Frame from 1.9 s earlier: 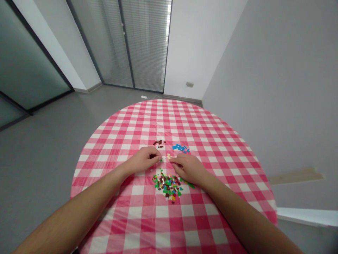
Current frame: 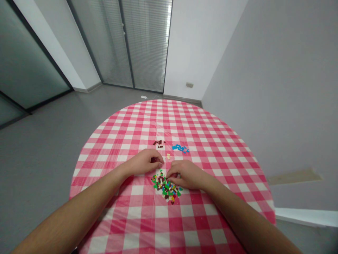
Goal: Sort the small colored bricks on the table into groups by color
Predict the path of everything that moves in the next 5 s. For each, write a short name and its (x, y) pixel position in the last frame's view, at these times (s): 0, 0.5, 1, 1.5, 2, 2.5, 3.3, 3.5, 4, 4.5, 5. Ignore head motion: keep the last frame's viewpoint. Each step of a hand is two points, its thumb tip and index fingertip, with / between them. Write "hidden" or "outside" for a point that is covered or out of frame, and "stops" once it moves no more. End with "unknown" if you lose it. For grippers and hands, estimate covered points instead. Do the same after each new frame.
small cream brick: (167, 179) (167, 177) (173, 161) (173, 161) (174, 162) (172, 161) hidden hidden hidden hidden hidden
small cream brick: hidden hidden hidden hidden hidden hidden hidden hidden (165, 177) (166, 177) (171, 169)
left hand: (159, 164)/(164, 165) (159, 164)/(162, 167) (158, 164)/(162, 167) (158, 164)/(162, 167) (158, 164)/(162, 167) (158, 164)/(161, 167) (157, 172)/(164, 174) (154, 172)/(159, 176) (152, 174)/(158, 177) (151, 173)/(160, 176) (156, 173)/(160, 174)
right hand: (171, 179)/(167, 181) (170, 177)/(169, 179) (174, 162)/(172, 163) (175, 162)/(176, 165) (178, 165)/(178, 167) (177, 165)/(174, 165) (169, 174)/(166, 175) (168, 176)/(165, 176) (169, 179)/(165, 180) (169, 179)/(167, 179) (176, 172)/(173, 171)

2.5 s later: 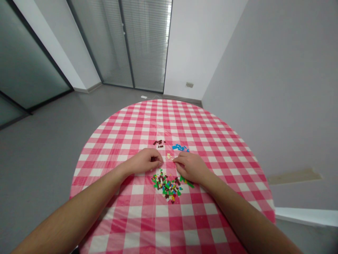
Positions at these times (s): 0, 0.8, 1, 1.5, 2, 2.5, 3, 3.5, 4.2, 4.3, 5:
small cream brick: hidden hidden hidden (165, 176) (166, 176) (172, 168) (174, 162) (174, 161) (171, 160) (170, 159) hidden
left hand: (158, 163)/(162, 166) (158, 171)/(164, 173) (154, 171)/(159, 175) (152, 173)/(159, 177) (152, 173)/(160, 175) (156, 173)/(160, 174) (153, 171)/(159, 173) (153, 171)/(159, 173) (153, 171)/(159, 172) (153, 171)/(159, 172) (157, 178)/(159, 180)
right hand: (177, 165)/(174, 164) (170, 173)/(167, 175) (168, 175)/(166, 175) (169, 179)/(165, 179) (169, 178)/(167, 178) (176, 171)/(173, 171) (177, 164)/(174, 164) (176, 163)/(175, 165) (176, 164)/(173, 163) (176, 164)/(172, 162) (175, 167)/(170, 166)

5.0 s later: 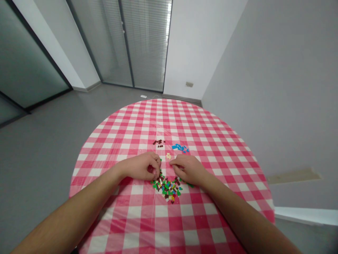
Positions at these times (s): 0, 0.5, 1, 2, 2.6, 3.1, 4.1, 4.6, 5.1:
small cream brick: hidden hidden (156, 184) (158, 171) (163, 167) (166, 168) (171, 161) (170, 160) hidden
left hand: (157, 179)/(159, 181) (156, 185)/(157, 184) (154, 186)/(157, 187) (157, 172)/(159, 171) (163, 169)/(162, 169) (165, 169)/(160, 167) (161, 161)/(159, 162) (159, 161)/(158, 161) (156, 173)/(161, 177)
right hand: (175, 167)/(169, 166) (175, 166)/(169, 166) (174, 169)/(169, 170) (174, 165)/(169, 165) (171, 170)/(169, 170) (169, 172)/(170, 173) (174, 163)/(173, 165) stops

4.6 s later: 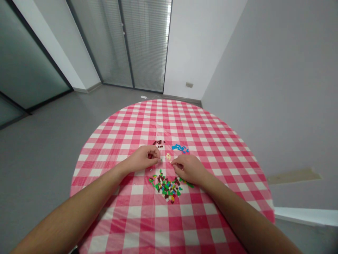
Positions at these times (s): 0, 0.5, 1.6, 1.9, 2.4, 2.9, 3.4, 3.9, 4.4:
small cream brick: hidden hidden (160, 185) (159, 184) (163, 164) (165, 167) (174, 157) stops
left hand: (159, 161)/(158, 161) (156, 173)/(161, 177) (160, 185)/(161, 189) (158, 184)/(160, 188) (162, 165)/(160, 165) (165, 169)/(160, 168) (157, 156)/(160, 156) (158, 158)/(166, 157) (160, 160)/(167, 160)
right hand: (175, 166)/(175, 169) (174, 165)/(172, 168) (173, 165)/(171, 167) (173, 165)/(170, 167) (173, 165)/(169, 166) (169, 170)/(169, 172) (177, 159)/(177, 162) stops

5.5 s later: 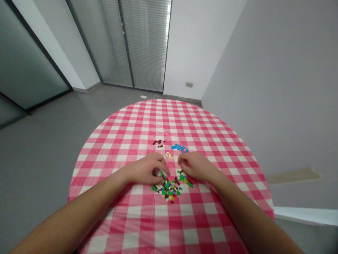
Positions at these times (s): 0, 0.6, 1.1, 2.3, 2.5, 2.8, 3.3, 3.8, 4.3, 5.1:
small cream brick: hidden hidden (178, 174) (174, 158) (175, 159) (175, 160) (173, 159) hidden hidden hidden
left hand: (163, 182)/(170, 177) (164, 186)/(168, 183) (163, 180)/(164, 180) (162, 173)/(163, 175) (161, 173)/(163, 175) (161, 172)/(163, 175) (157, 170)/(163, 174) (166, 193)/(171, 189) (161, 184)/(164, 184) (164, 181)/(165, 181)
right hand: (184, 164)/(179, 165) (185, 171)/(178, 173) (186, 176)/(178, 176) (177, 159)/(177, 161) (177, 160)/(178, 163) (179, 163)/(179, 164) (179, 164)/(174, 163) (175, 189)/(176, 182) (177, 182)/(172, 184) (176, 179)/(176, 183)

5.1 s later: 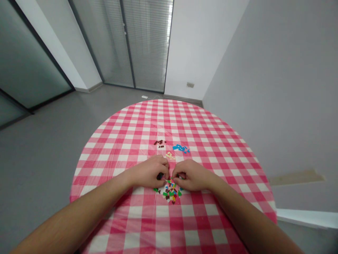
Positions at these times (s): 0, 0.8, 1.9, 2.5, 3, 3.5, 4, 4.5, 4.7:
small cream brick: (166, 181) (170, 168) (177, 157) (176, 157) (175, 157) hidden hidden hidden hidden
bunch of mixed colored bricks: (170, 192) (170, 192) (170, 192) (170, 192) (170, 192) (169, 191) (161, 184) (158, 181) (158, 184)
left hand: (165, 181)/(166, 182) (171, 170)/(170, 171) (166, 162)/(170, 163) (165, 162)/(167, 165) (164, 167)/(168, 169) (172, 202)/(179, 195) (169, 194)/(171, 193) (165, 182)/(166, 183) (163, 177)/(167, 180)
right hand: (177, 180)/(177, 184) (172, 170)/(170, 169) (180, 158)/(180, 160) (180, 158)/(177, 158) (180, 160)/(174, 158) (180, 159)/(175, 158) (181, 161)/(174, 160) (183, 182)/(178, 183) (182, 183)/(177, 184)

